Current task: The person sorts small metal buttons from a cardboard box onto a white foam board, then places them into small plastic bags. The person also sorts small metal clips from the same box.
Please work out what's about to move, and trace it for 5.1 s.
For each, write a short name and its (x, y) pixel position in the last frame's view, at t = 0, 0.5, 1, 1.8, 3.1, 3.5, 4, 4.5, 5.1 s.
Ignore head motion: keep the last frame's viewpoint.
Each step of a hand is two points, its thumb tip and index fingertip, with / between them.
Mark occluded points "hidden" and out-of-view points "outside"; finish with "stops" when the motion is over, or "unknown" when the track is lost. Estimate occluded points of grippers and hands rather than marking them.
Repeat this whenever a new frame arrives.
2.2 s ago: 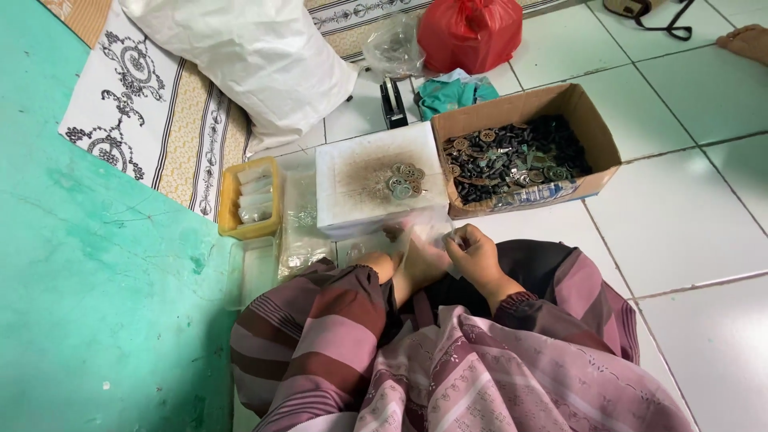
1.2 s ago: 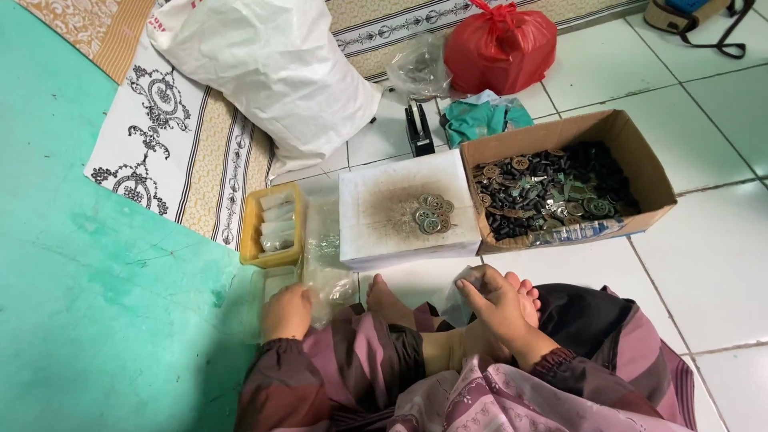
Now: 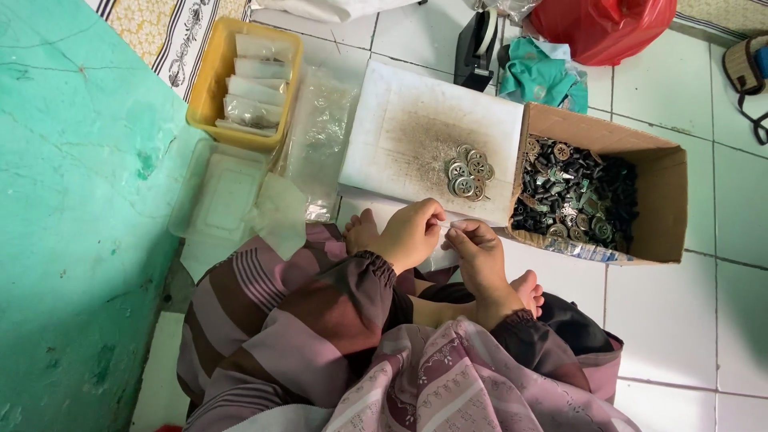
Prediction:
small clear plastic bag: (440, 246) (437, 245) (432, 253) (438, 255) (427, 250) (447, 238) (436, 241) (439, 263) (432, 258)
round metal button: hidden hidden hidden hidden hidden (456, 182) (452, 221) hidden hidden
round metal button: hidden hidden hidden hidden hidden hidden (482, 187) (457, 176) (432, 265)
left hand: (435, 227)/(439, 218) (445, 234)/(440, 218) (425, 227)/(430, 219) (425, 232)/(435, 226) (413, 240)/(417, 240) (419, 226)/(439, 223) (417, 230)/(437, 215) (414, 264)/(440, 243) (411, 254)/(431, 232)
right hand: (450, 232)/(454, 225) (448, 233)/(455, 226) (447, 233)/(458, 222) (443, 231)/(452, 229) (430, 243)/(433, 236) (455, 196)/(465, 182) (451, 225)/(456, 211) (449, 193)/(462, 183) (440, 239)/(451, 224)

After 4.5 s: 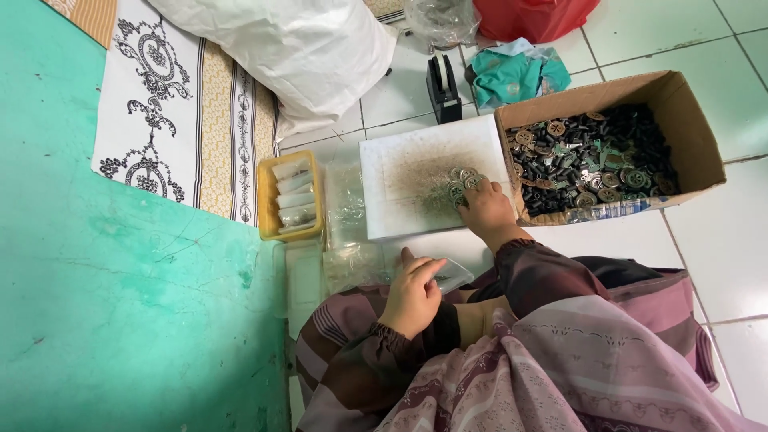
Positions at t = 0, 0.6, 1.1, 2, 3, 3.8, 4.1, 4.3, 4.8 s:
small clear plastic bag: (450, 275) (448, 272) (458, 274) (428, 213) (433, 214) (433, 233) (434, 242) (424, 236) (428, 233)
round metal button: (458, 194) (444, 278) hidden hidden hidden hidden hidden hidden hidden
round metal button: hidden hidden hidden (473, 191) (473, 191) (443, 209) hidden hidden hidden
round metal button: hidden hidden hidden hidden hidden (477, 184) (477, 184) (478, 183) (434, 199)
left hand: (431, 283)/(444, 259) (430, 275)/(439, 252) (435, 283)/(449, 259) (403, 223)/(414, 190) (410, 225)/(421, 190) (413, 243)/(420, 214) (408, 252)/(418, 220) (397, 247)/(408, 216) (406, 236)/(413, 208)
right hand: (460, 210)/(468, 197) (447, 255)/(449, 241) (470, 211)/(485, 197) (479, 176)/(481, 166) (483, 150)/(481, 141) (447, 207)/(447, 199) (480, 174)/(479, 165) (476, 193)/(485, 179) (444, 204)/(446, 193)

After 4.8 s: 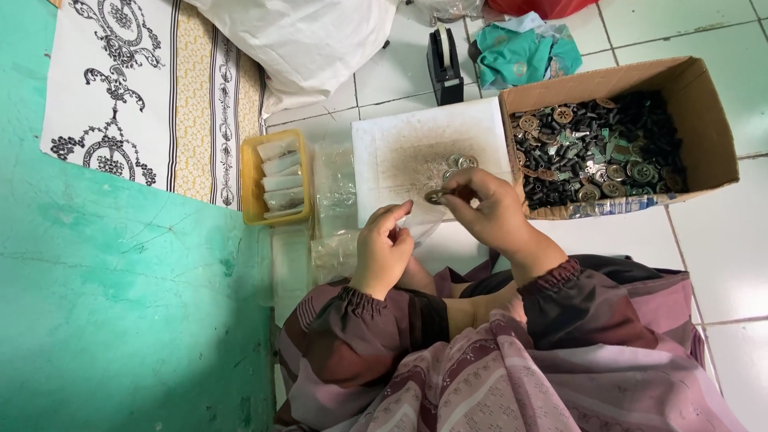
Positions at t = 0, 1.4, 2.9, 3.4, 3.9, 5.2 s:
small clear plastic bag: (425, 228) (425, 261) (433, 271) (450, 280) (468, 324) (442, 166)
round metal button: (468, 163) (468, 163) (448, 167) hidden hidden hidden
left hand: (402, 230)/(410, 201) (396, 267)/(412, 234) (414, 275)/(427, 248) (428, 271)/(449, 254) (438, 327)/(443, 336) (433, 202)/(434, 202)
right hand: (443, 198)/(446, 185) (470, 157)/(475, 149) (443, 174)/(447, 155) (450, 291)/(455, 267) (481, 337)/(494, 319) (479, 194)/(469, 195)

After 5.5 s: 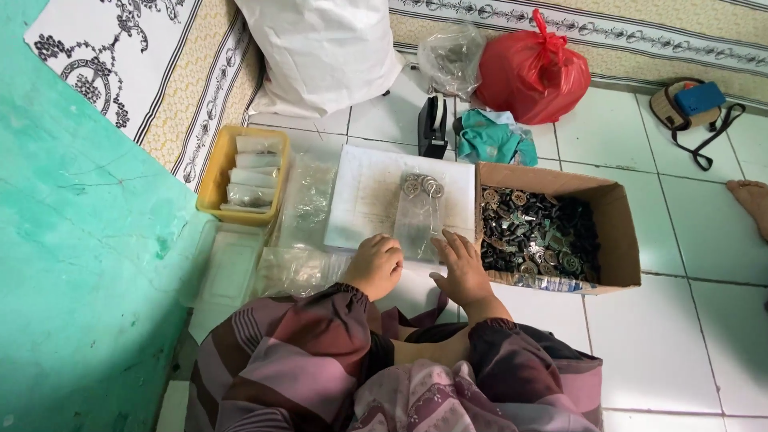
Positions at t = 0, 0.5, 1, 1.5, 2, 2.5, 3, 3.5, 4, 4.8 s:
left hand: (398, 258)/(392, 266) (407, 276)/(421, 245) (404, 256)/(409, 252) (409, 240)/(402, 209) (415, 253)/(413, 248) (416, 247)/(410, 249) (405, 240)/(410, 236) (412, 244)/(403, 251) (419, 242)/(409, 246) (405, 235)/(410, 234)
right hand: (433, 276)/(434, 239) (438, 266)/(431, 257) (437, 262)/(439, 249) (448, 246)/(460, 239) (442, 247)/(443, 241) (427, 257)/(428, 244) (444, 249)/(446, 242) (439, 247)/(436, 242) (436, 247)/(434, 245) (438, 242)/(443, 235)

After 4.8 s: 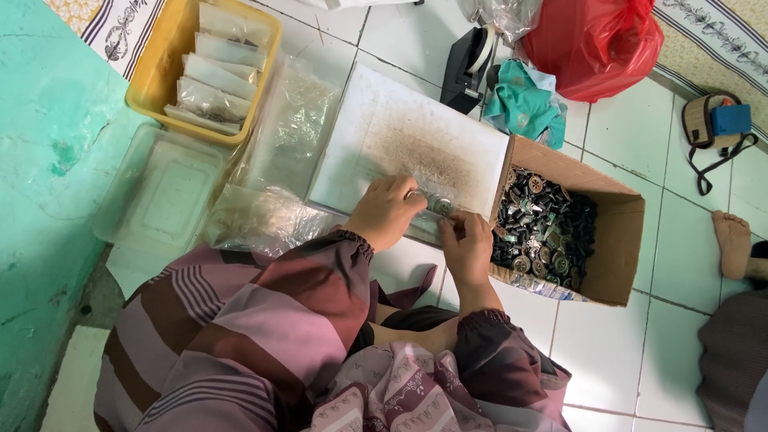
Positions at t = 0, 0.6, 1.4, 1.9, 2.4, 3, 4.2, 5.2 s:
small clear plastic bag: (433, 199) (431, 192) (422, 181) (424, 189) (423, 189) (422, 196) (426, 200) (427, 200)
strip of clear tape: hidden hidden (483, 79) (475, 98) (476, 130) (477, 179) (436, 208) hidden
right hand: (444, 222)/(452, 216) (496, 132)/(500, 132) (484, 89)/(485, 89) (475, 111)/(489, 104) (482, 129)/(484, 127) (479, 177)/(491, 178) (429, 218)/(438, 219) (440, 229)/(427, 217)

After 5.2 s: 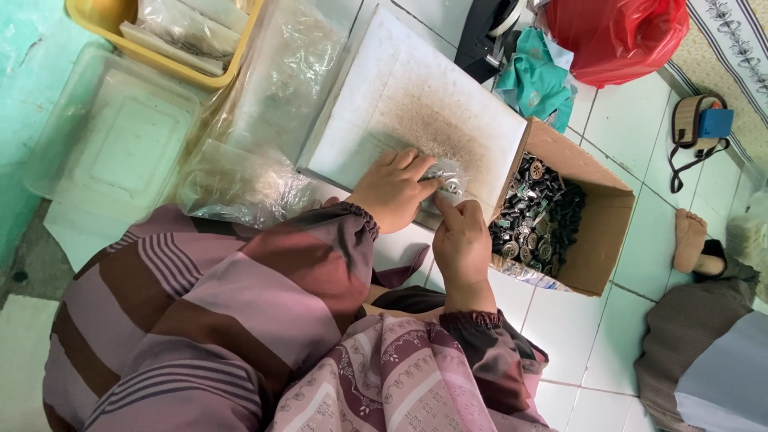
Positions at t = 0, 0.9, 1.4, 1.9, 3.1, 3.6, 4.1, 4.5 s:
small clear plastic bag: (445, 184) (449, 187) (337, 128) (191, 27) stops
round copper-colored button: hidden hidden hidden hidden hidden hidden (558, 252) (538, 219)
left hand: (418, 196)/(437, 183) (431, 185)/(429, 177) (317, 91)/(306, 88) outside (266, 187)/(260, 190) (330, 255)/(325, 226) (466, 274)/(475, 270) (518, 241)/(526, 216)
right hand: (452, 216)/(439, 200) (457, 201)/(464, 200) (378, 124)/(379, 123) (245, 25)/(256, 19) (334, 258)/(335, 240) (354, 278)/(359, 258) (458, 269)/(448, 261) (527, 228)/(532, 214)

